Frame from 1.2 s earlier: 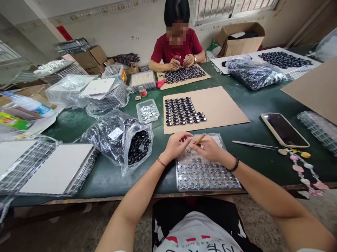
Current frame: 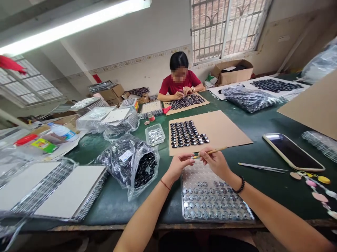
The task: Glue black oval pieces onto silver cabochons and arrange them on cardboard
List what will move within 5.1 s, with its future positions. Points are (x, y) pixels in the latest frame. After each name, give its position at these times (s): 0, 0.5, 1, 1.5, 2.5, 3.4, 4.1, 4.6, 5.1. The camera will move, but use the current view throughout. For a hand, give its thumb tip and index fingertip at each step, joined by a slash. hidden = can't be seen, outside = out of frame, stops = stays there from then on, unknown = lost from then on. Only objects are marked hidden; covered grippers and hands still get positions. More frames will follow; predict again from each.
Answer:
wooden picker stick with yellow tip: (211, 152) (216, 154) (213, 155) (214, 154) (212, 156) (216, 148) (216, 147) (218, 149) (214, 154)
handful of black oval pieces: hidden hidden hidden hidden (150, 161) (172, 153) (194, 162) hidden hidden
silver cabochon: (193, 159) (197, 162) (196, 164) (197, 164) (198, 166) (201, 156) (202, 153) (202, 155) (200, 157)
left hand: (195, 161)/(195, 156) (171, 146)/(178, 144) (165, 159)/(167, 157) (158, 165)/(153, 163) (150, 163)/(151, 162) (173, 149)/(176, 151) (200, 156)/(200, 162) (201, 159)/(201, 159) (203, 162)/(201, 159)
right hand: (202, 153)/(201, 158) (206, 154)/(204, 159) (204, 155)/(204, 160) (204, 154)/(204, 160) (204, 157)/(203, 163) (209, 147)/(207, 153) (210, 145)/(207, 152) (211, 146)/(208, 153) (205, 153)/(205, 159)

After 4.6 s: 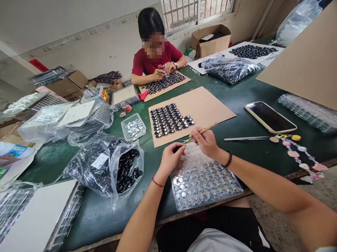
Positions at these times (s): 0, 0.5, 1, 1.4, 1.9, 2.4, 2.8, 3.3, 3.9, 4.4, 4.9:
wooden picker stick with yellow tip: (202, 132) (198, 139) (195, 143) (194, 142) (194, 142) (195, 144) (195, 144) (194, 143) (191, 135) (191, 130) (192, 131)
black oval piece: (177, 148) (180, 147) (180, 148) (180, 149) (179, 148) (180, 149) (180, 149) (179, 148) (178, 146) (182, 141) (180, 141)
silver cabochon: (185, 142) (184, 145) (182, 148) hidden hidden hidden hidden hidden hidden hidden hidden
right hand: (194, 130)/(191, 138) (189, 140)/(189, 146) (186, 144)/(188, 149) (186, 144)/(188, 148) (186, 145)/(188, 150) (186, 145)/(189, 149) (186, 145)/(188, 150) (184, 145)/(187, 150) (182, 142)/(182, 139) (182, 142)/(182, 139) (183, 140)/(182, 138)

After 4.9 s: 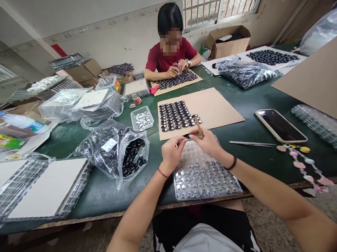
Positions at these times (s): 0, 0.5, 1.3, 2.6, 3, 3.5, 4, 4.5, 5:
wooden picker stick with yellow tip: (199, 128) (196, 128) (197, 129) (203, 122) (199, 101) (193, 108) (210, 146) (195, 142) (198, 136)
handful of black oval pieces: hidden hidden hidden (171, 145) (175, 137) (174, 136) hidden hidden hidden
black oval piece: (187, 136) (185, 136) (186, 135) (190, 130) (193, 109) (193, 113) stops
silver cabochon: hidden hidden hidden hidden hidden hidden hidden (189, 152) (188, 144)
left hand: (186, 140)/(185, 140) (180, 136)/(180, 136) (185, 140)/(184, 139) (175, 132)/(175, 135) (179, 139)/(177, 132) (175, 131)/(175, 134) (180, 133)/(180, 135) (182, 135)/(182, 141) (188, 142)/(187, 148)
right hand: (190, 135)/(189, 134) (190, 136)/(188, 135) (190, 136)/(188, 134) (193, 129)/(193, 128) (196, 110)/(195, 109) (194, 110)/(194, 111) (198, 149)/(201, 155) (186, 148)/(189, 152) (189, 140)/(191, 144)

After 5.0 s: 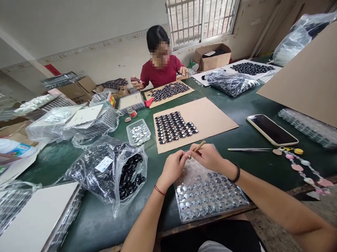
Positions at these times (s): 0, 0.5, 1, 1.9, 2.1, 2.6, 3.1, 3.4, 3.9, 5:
wooden picker stick with yellow tip: (198, 148) (201, 147) (200, 147) (206, 139) (206, 140) (205, 141) (205, 143) (206, 142) (206, 143) (202, 151)
black oval piece: hidden hidden (178, 153) (179, 153) (179, 154) (180, 152) (180, 152) (165, 144) (182, 157) (186, 155)
silver cabochon: (189, 157) (188, 155) (188, 153) (186, 148) (186, 150) (185, 150) (181, 151) (164, 143) hidden hidden
left hand: (188, 155)/(188, 161) (185, 152)/(185, 159) (184, 151)/(183, 157) (187, 150)/(187, 148) (187, 150)/(187, 148) (187, 152)/(186, 148) (186, 153)/(184, 148) (167, 145)/(165, 141) (191, 155)/(189, 157) (193, 158)/(191, 152)
right hand: (189, 153)/(192, 157) (191, 149)/(193, 155) (193, 149)/(192, 153) (201, 137)/(197, 143) (200, 139)/(196, 144) (200, 140)/(196, 145) (199, 142)/(197, 147) (204, 139)/(200, 144) (204, 140)/(200, 145) (195, 152)/(194, 156)

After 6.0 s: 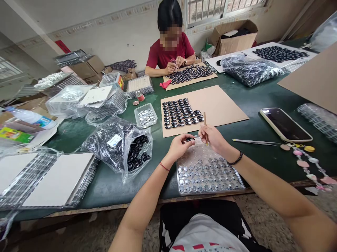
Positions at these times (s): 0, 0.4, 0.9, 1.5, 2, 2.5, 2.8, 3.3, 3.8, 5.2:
wooden picker stick with yellow tip: (205, 127) (196, 132) (198, 126) (198, 128) (202, 105) (195, 102) (201, 99) (200, 142) (207, 131) (214, 128)
black oval piece: (188, 140) (188, 138) (188, 136) (189, 138) (194, 112) (195, 106) stops
black oval piece: hidden hidden hidden hidden hidden (176, 130) (177, 130) (181, 132) (183, 135) (185, 139)
silver cabochon: hidden hidden hidden hidden hidden hidden hidden (202, 161) (197, 140) (192, 134)
left hand: (194, 141)/(195, 138) (191, 137)/(190, 136) (190, 135)/(190, 135) (190, 135)/(190, 136) (183, 141)/(181, 132) (179, 132)/(178, 127) (178, 131)/(178, 125) (182, 130)/(181, 130) (191, 133)/(190, 140) (193, 136)/(193, 134)
right hand: (200, 123)/(203, 133) (190, 138)/(190, 135) (190, 138)/(191, 134) (190, 138)/(190, 135) (195, 114)/(195, 113) (196, 107)/(194, 108) (197, 102)/(195, 106) (194, 148)/(201, 153) (198, 132)/(202, 139) (203, 128)/(202, 133)

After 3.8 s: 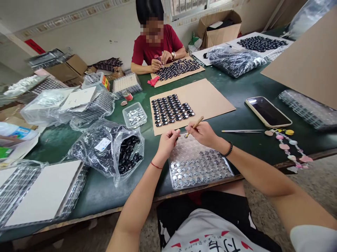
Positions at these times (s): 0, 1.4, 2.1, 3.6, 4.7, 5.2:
wooden picker stick with yellow tip: (195, 126) (201, 123) (202, 123) (194, 133) (194, 135) (193, 138)
black oval piece: (173, 133) (174, 136) (170, 136) (178, 136) stops
silver cabochon: (186, 137) (180, 130) (179, 131) (180, 135) hidden hidden
left hand: (180, 130)/(180, 137) (182, 133)/(182, 131) (177, 131)/(176, 136) (185, 137)/(184, 133) stops
right hand: (186, 128)/(191, 135) (191, 124)/(190, 129) (194, 122)/(191, 127) (185, 133)/(186, 137) (184, 129)/(185, 129) (181, 137)/(182, 133)

